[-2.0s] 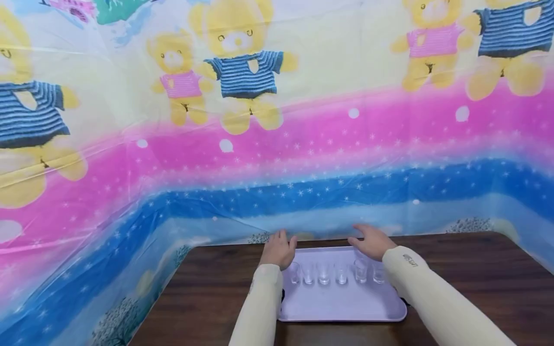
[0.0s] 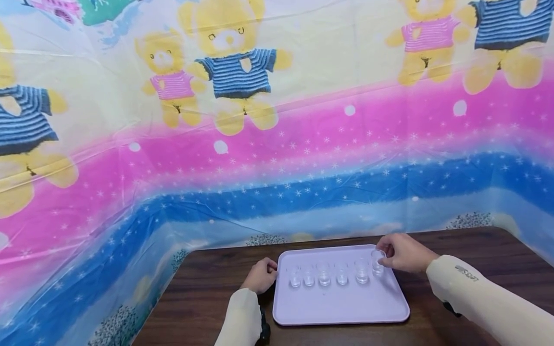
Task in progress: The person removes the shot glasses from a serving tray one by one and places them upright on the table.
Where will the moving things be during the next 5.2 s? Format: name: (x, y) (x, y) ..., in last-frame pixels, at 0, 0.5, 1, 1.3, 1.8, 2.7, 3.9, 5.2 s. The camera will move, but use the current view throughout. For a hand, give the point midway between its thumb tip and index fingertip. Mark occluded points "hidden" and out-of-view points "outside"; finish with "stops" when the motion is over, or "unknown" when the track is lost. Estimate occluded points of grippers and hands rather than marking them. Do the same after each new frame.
clear shot glass: (377, 262) (385, 244) (397, 243) (397, 244) (395, 245) hidden (395, 242) (395, 242)
clear shot glass: (362, 274) (362, 274) (362, 274) (362, 274) (362, 274) (362, 274) (361, 272) (400, 253)
right hand: (367, 253) (375, 236) (385, 236) (385, 237) (383, 237) (361, 239) (351, 261) (387, 244)

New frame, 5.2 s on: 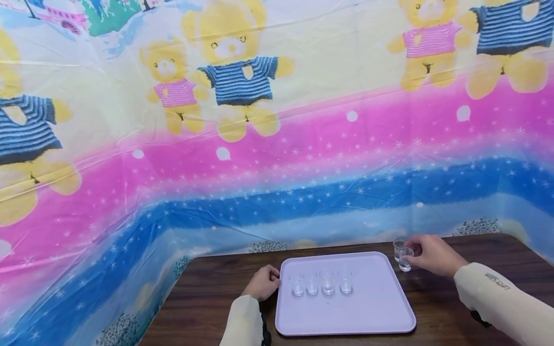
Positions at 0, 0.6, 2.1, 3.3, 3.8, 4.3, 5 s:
clear shot glass: (345, 284) (345, 284) (345, 284) (350, 279) (367, 273) (388, 268) (412, 271)
right hand: (392, 251) (393, 253) (344, 263) (341, 267) (356, 261) (376, 257) (399, 261)

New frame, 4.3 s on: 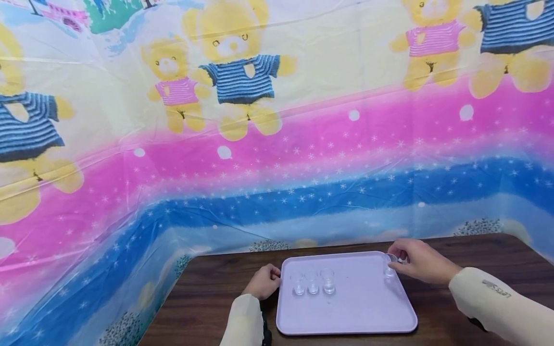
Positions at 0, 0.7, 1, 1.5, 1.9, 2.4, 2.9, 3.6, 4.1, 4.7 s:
clear shot glass: (390, 268) (414, 271) stops
clear shot glass: (329, 283) (329, 283) (329, 283) (329, 283) (329, 283) (329, 283) (329, 283) (329, 283) (329, 283) (345, 281)
right hand: (377, 256) (400, 261) (401, 263) (401, 265) (394, 257) (367, 253) (339, 263) (321, 270) (320, 272) (337, 269)

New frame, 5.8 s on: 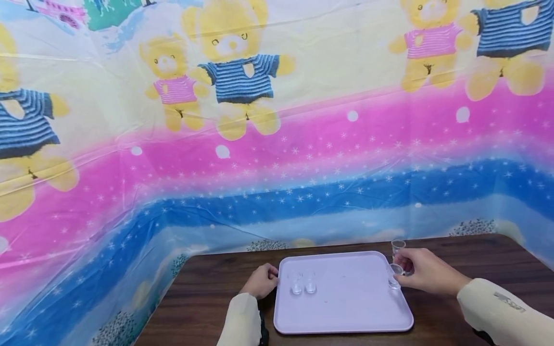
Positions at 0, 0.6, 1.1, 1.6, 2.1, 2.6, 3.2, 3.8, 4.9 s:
clear shot glass: (395, 277) (414, 283) stops
clear shot glass: (311, 284) (311, 284) (311, 284) (311, 284) (311, 284) (311, 284) (311, 284) (311, 283) (329, 275)
right hand: (384, 266) (401, 272) (404, 275) (396, 266) (364, 258) (338, 261) (314, 269) (302, 270) (320, 264)

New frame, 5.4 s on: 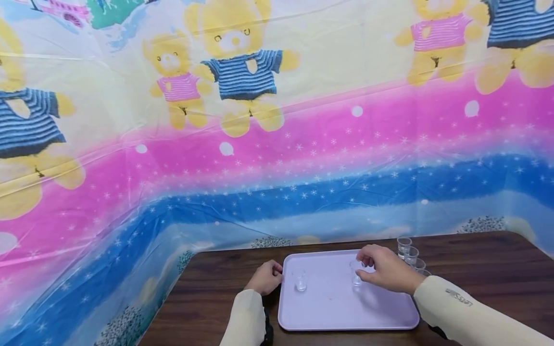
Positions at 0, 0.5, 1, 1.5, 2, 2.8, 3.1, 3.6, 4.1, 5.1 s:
clear shot glass: (357, 274) (375, 275) (392, 277) (414, 284) (430, 297) (431, 299) stops
right hand: (347, 262) (366, 263) (382, 266) (403, 273) (416, 285) (416, 284) (403, 275) (362, 259) (327, 259) (294, 270)

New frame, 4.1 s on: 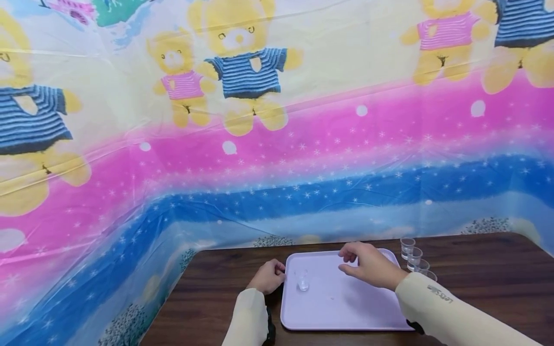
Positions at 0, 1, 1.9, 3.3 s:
right hand: (331, 259) (298, 270) (295, 271) unknown

